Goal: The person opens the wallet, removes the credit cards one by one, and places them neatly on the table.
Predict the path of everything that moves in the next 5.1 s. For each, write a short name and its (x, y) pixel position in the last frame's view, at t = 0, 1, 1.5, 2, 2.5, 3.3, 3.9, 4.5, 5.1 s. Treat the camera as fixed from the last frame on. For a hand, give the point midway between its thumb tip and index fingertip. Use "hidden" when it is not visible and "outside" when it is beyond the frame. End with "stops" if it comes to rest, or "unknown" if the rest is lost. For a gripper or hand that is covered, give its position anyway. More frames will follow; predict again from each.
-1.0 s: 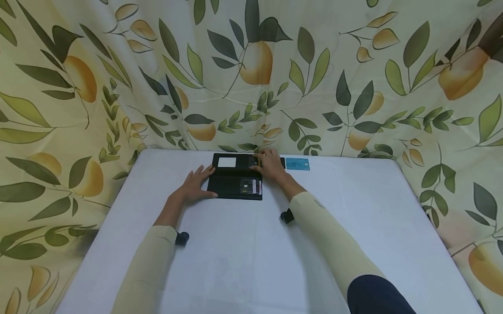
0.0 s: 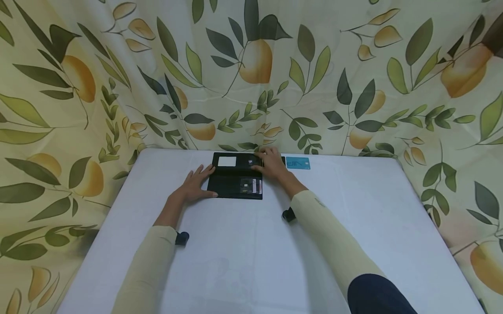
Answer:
black VIP card: (253, 162) (253, 162) (257, 161) (272, 161) (281, 161) (291, 161) (299, 161) (308, 162) (316, 162)
right hand: (262, 159) (262, 159) (271, 159) (285, 158) (294, 159) (303, 158) (311, 159) (321, 160) (327, 161)

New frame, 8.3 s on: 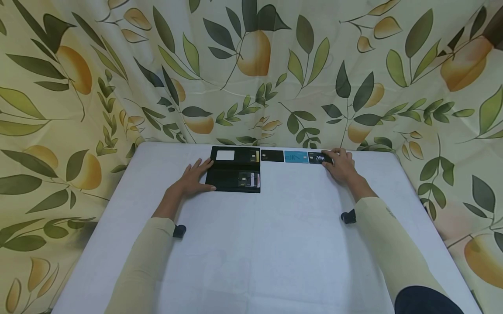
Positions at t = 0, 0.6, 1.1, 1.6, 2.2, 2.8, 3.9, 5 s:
right hand: (332, 156) (332, 156) (331, 155) (325, 155) (307, 155) (290, 154) (269, 155) (262, 154)

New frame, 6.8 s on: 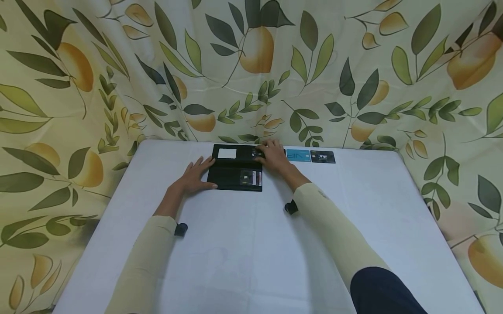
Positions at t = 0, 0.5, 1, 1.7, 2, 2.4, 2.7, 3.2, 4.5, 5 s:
black VIP card: (256, 154) (256, 153) (258, 153) (268, 154) (275, 154) (283, 154) (292, 154) (300, 154) (332, 156) (340, 158)
right hand: (265, 152) (264, 152) (269, 152) (282, 152) (289, 152) (296, 152) (304, 152) (314, 151) (345, 155) (352, 157)

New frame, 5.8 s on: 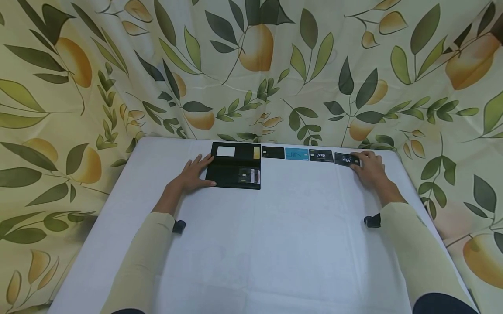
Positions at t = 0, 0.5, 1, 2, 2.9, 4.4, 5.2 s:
right hand: (359, 158) (357, 159) (356, 157) (355, 156) (355, 156) (331, 155) (309, 155)

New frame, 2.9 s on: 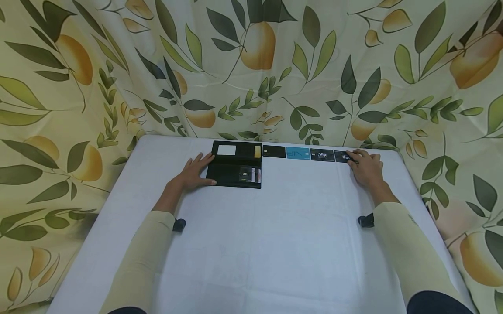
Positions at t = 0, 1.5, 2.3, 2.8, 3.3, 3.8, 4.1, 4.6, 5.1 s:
right hand: (357, 155) (332, 154) (310, 154) (289, 154) (277, 154) (271, 151) (268, 151) stops

